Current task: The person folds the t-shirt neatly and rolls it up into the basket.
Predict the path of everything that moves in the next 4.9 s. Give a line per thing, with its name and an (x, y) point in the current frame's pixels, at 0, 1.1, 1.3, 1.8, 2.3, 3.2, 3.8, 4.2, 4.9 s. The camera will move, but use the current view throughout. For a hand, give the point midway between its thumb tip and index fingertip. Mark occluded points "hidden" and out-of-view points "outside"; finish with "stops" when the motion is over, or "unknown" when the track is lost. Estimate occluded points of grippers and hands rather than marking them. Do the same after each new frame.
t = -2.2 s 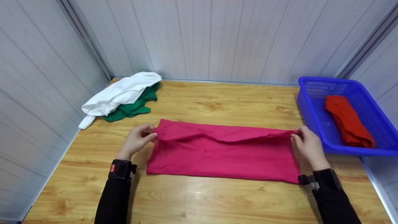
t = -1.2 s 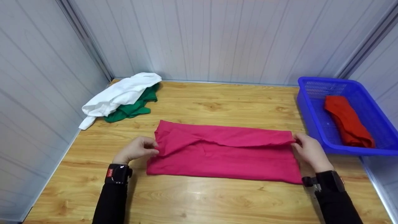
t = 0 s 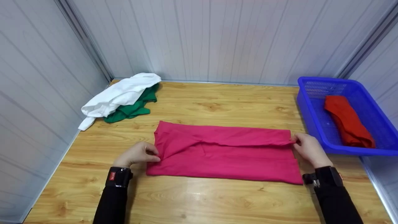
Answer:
left hand: (157, 159) (165, 133) (168, 132) (170, 136) (171, 135) (178, 149) (184, 163) (187, 165) (188, 156)
right hand: (293, 143) (284, 142) (280, 144) (272, 151) (272, 152) stops

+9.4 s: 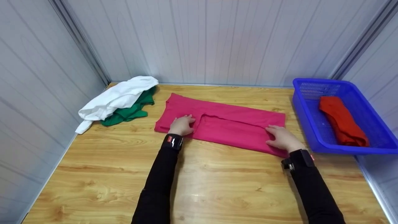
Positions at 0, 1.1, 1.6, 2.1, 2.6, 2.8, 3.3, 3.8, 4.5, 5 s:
left hand: (192, 123) (192, 118) (192, 117) (198, 124) (215, 134) (219, 137) (218, 136) (215, 133) (213, 130) (212, 127)
right hand: (264, 134) (264, 145) (264, 147) (260, 134) (246, 124) (242, 125) (241, 126) (244, 128) (245, 133) (244, 137)

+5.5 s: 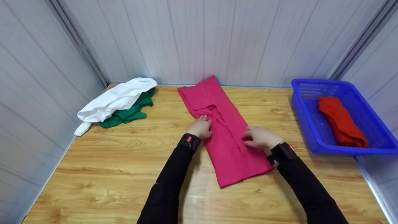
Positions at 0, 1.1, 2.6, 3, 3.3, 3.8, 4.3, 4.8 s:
left hand: (210, 125) (213, 123) (211, 126) (211, 135) (210, 144) (204, 156) (200, 164) (202, 166)
right hand: (241, 140) (235, 145) (237, 146) (241, 150) (245, 155) (248, 165) (247, 172) (248, 172)

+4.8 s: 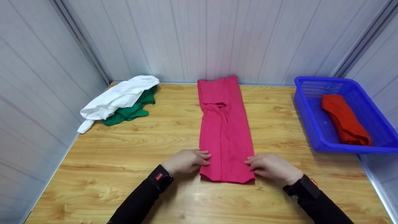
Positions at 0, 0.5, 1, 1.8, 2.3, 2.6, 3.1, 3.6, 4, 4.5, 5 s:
left hand: (204, 163) (202, 163) (198, 158) (196, 153) (194, 152) (192, 152) (197, 147) (204, 156) (203, 158) stops
right hand: (250, 170) (252, 166) (253, 160) (254, 153) (255, 153) (254, 150) (249, 151) (242, 157) stops

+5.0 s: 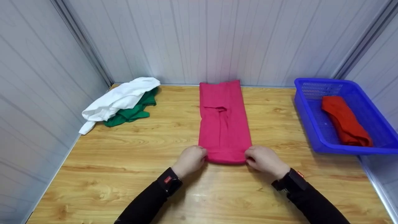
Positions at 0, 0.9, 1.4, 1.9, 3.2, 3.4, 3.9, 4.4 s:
right hand: (245, 159) (247, 161) (247, 157) (247, 155) (232, 157) stops

